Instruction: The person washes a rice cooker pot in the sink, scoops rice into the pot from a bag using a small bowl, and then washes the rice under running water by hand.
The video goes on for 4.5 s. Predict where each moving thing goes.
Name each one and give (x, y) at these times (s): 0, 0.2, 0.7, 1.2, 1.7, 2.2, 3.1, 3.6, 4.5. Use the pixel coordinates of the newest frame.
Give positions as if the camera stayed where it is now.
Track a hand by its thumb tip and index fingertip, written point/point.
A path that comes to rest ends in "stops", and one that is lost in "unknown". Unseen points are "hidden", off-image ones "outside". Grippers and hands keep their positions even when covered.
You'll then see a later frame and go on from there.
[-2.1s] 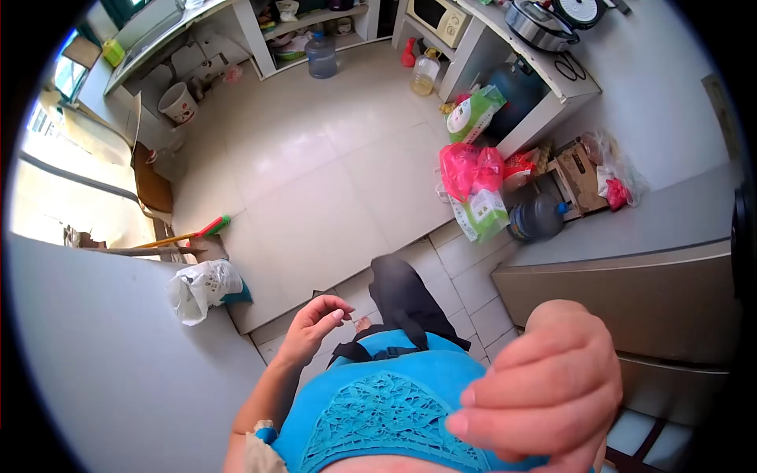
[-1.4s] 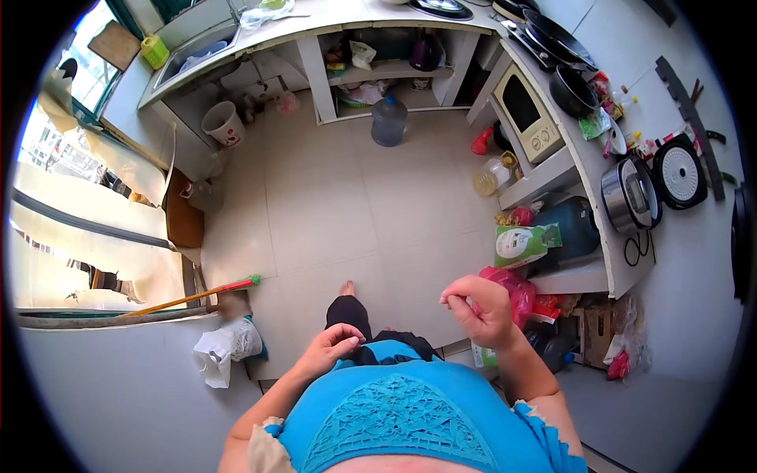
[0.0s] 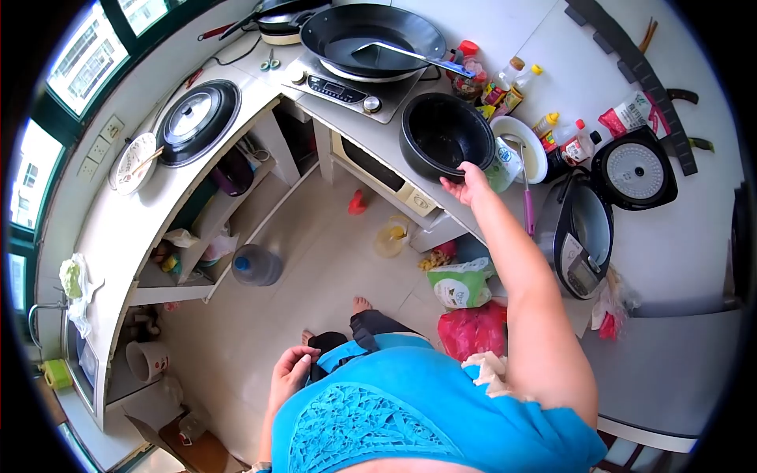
black rice cooker pot: (447, 137) (439, 150) (237, 323) (186, 454) (160, 450) (125, 423) (132, 427) (140, 433) outside
white rice paddle: (93, 289) (93, 289) (93, 289) (93, 289) (91, 294) (99, 213) stops
cabbage with clear plastic bag: (74, 284) (74, 284) (74, 284) (74, 284) (74, 284) (74, 284) (81, 243) (83, 233) (83, 233)
left hand: (309, 358)/(314, 352) (305, 339)/(311, 333) (247, 363)/(250, 354) (213, 461)/(213, 449) (178, 453)/(178, 443) (141, 429)/(141, 420) (144, 427)/(145, 418) (150, 432)/(151, 421) outside
right hand: (457, 166)/(448, 171) (456, 188)/(450, 193) (279, 317)/(270, 303) (157, 383)/(155, 375) (96, 297)/(92, 284) (105, 215)/(106, 206) (84, 255)/(85, 252) (58, 277)/(57, 278) (152, 452)/(153, 460)

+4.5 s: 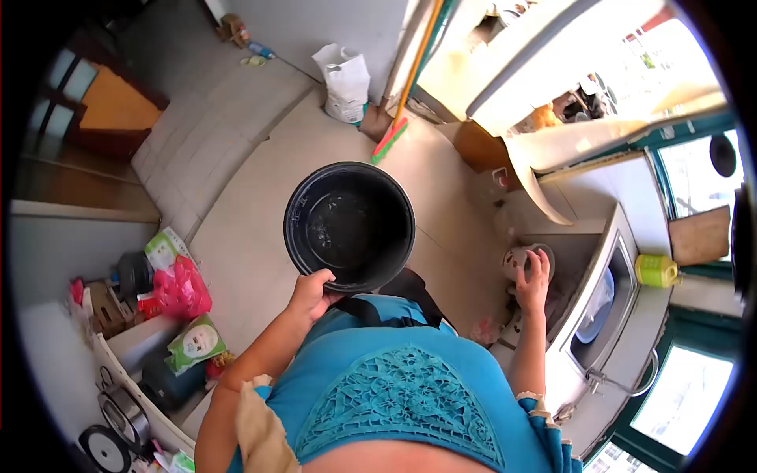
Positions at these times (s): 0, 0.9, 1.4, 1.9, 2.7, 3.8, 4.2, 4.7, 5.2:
black rice cooker pot: (349, 227) (540, 233) (622, 306) (619, 323) (614, 323) (614, 333) stops
brownish dishcloth: (565, 413) (565, 413) (562, 412) (560, 412) (596, 317) (621, 328) (624, 325) (595, 318) (608, 301)
left hand: (332, 274)/(338, 272) (502, 246)/(505, 253) (612, 300)/(609, 302) (614, 313)/(609, 314) (614, 306)/(611, 298) (615, 312)/(612, 313) stops
right hand: (521, 269)/(529, 253) (564, 360)/(570, 356) (598, 397)/(605, 391) (564, 412)/(571, 413) (599, 320)/(600, 319) (628, 333)/(626, 337) (629, 323)/(624, 329) (600, 318)/(595, 322) (607, 298)/(605, 298)

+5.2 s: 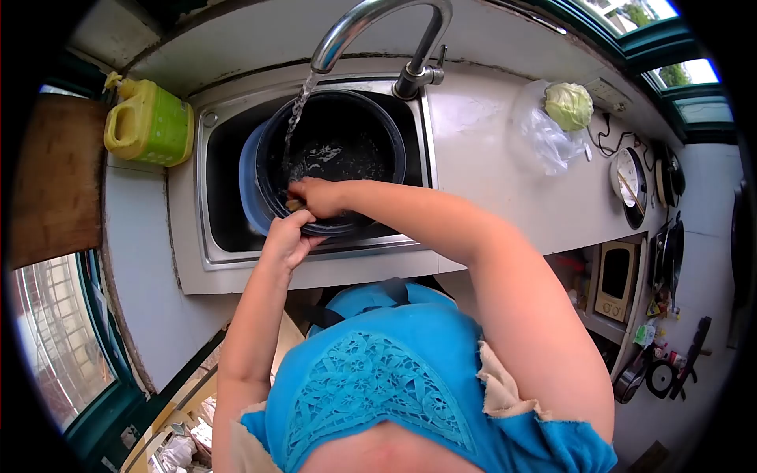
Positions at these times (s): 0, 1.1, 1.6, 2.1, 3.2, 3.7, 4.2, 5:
black rice cooker pot: (331, 162) (310, 159) (328, 160) (333, 158) (323, 174) (331, 154) (330, 151) (307, 147)
brownish dishcloth: (295, 200) (320, 123) hidden hidden (325, 131) (318, 201) (279, 157) (260, 170)
left hand: (311, 212)/(316, 210) (294, 214)/(295, 201) (306, 209)/(306, 197) (315, 210)/(320, 207) (303, 224)/(297, 206) (298, 182)/(314, 187) (311, 203)/(316, 202) (290, 198)/(297, 196)
right hand: (296, 212)/(291, 200) (340, 137)/(336, 126) (305, 205)/(301, 204) (325, 129)/(326, 125) (336, 132)/(339, 129) (306, 201)/(296, 199) (280, 150)/(272, 149) (263, 182)/(263, 176)

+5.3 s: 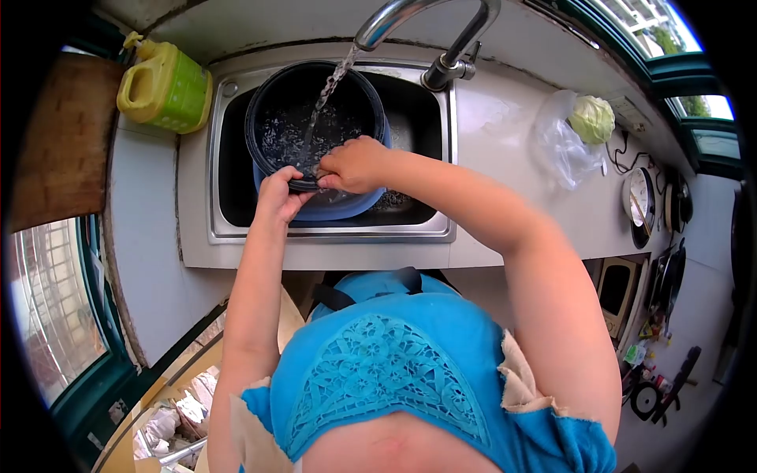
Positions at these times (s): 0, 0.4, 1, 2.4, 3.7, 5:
black rice cooker pot: (315, 125) (309, 122) (356, 105) (310, 121) (316, 106) (354, 149)
brownish dishcloth: (330, 143) (398, 144) (378, 190) hidden (385, 138) (320, 103)
blue plastic basin with bagged meat: (322, 193) (322, 193) (349, 167) (338, 185) stops
left hand: (297, 172)/(302, 169) (293, 169)/(255, 154) (325, 161)/(288, 123) (273, 153)/(245, 115) (286, 159)/(257, 138) (330, 202)/(334, 201)
right hand: (322, 187)/(332, 172) (391, 144)/(392, 133) (382, 204)/(377, 187) (360, 104)/(368, 86) (349, 137)/(357, 145) (306, 113)/(309, 113)

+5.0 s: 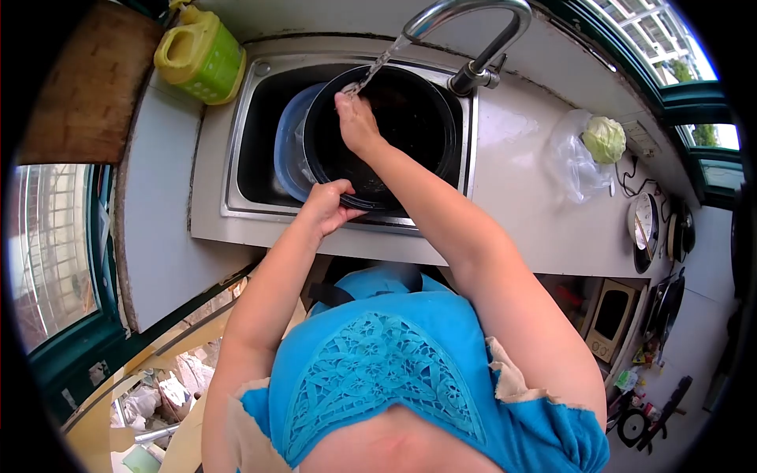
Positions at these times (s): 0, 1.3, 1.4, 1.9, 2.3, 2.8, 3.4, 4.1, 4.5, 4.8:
black rice cooker pot: (381, 137) (329, 126) (331, 130) (264, 115) (221, 108) (235, 111) (248, 146) (296, 166) (451, 185) (534, 265)
brownish dishcloth: (351, 91) (404, 126) (424, 134) (409, 178) (431, 160) (465, 133) (500, 119) stops
blue plastic basin with bagged meat: (296, 144) (296, 144) (296, 144) (347, 144) stops
left hand: (351, 185)/(355, 185) (309, 172)/(287, 156) (305, 173)/(271, 150) (244, 172)/(195, 154) (208, 173)/(153, 167) (223, 174)/(186, 165) (249, 210)/(267, 201) (280, 241)/(292, 235) (387, 222)/(398, 225) (480, 277)/(486, 279)
right hand: (340, 96)/(340, 99) (408, 107)/(398, 121) (449, 112)/(415, 121) (399, 172)/(400, 168) (404, 175)/(410, 183) (455, 128)/(467, 136) (497, 84)/(515, 76) (512, 138)/(530, 115) (525, 288)/(537, 277) (488, 377)/(493, 372)

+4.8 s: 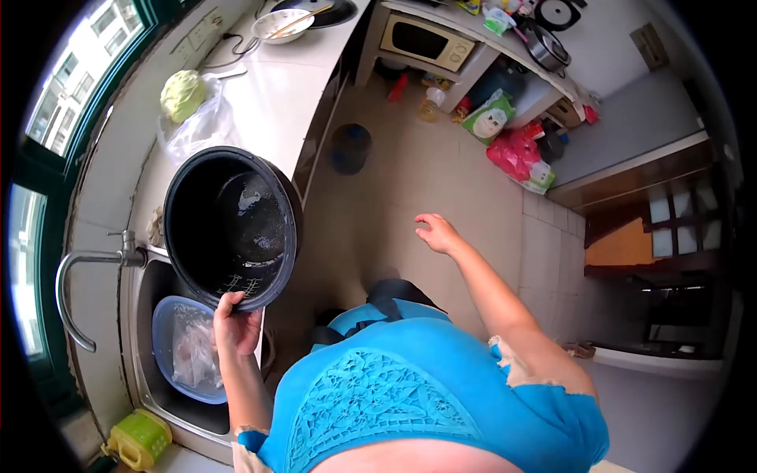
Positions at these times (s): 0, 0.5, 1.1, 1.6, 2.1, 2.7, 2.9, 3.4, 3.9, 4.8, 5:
black rice cooker pot: (233, 228) (262, 130) (227, 107) (374, 13) (486, 67) (479, 79) (488, 90) (495, 119) (496, 125) stops
left hand: (237, 295)/(242, 286) (262, 156)/(276, 170) (227, 122)/(240, 133) (388, 57)/(381, 70) (486, 75)/(488, 90) (487, 90)/(490, 95) (499, 100)/(499, 106) (509, 128)/(507, 128) stops
right hand: (417, 231)/(417, 221) (512, 241)/(510, 238) (520, 216)/(517, 215) (544, 203)/(542, 206) (565, 197)/(572, 201) (525, 110)/(523, 110) (516, 101)/(513, 99) (499, 105)/(498, 107) (498, 108)/(495, 109) (494, 114)/(490, 113) (499, 114)/(496, 113)

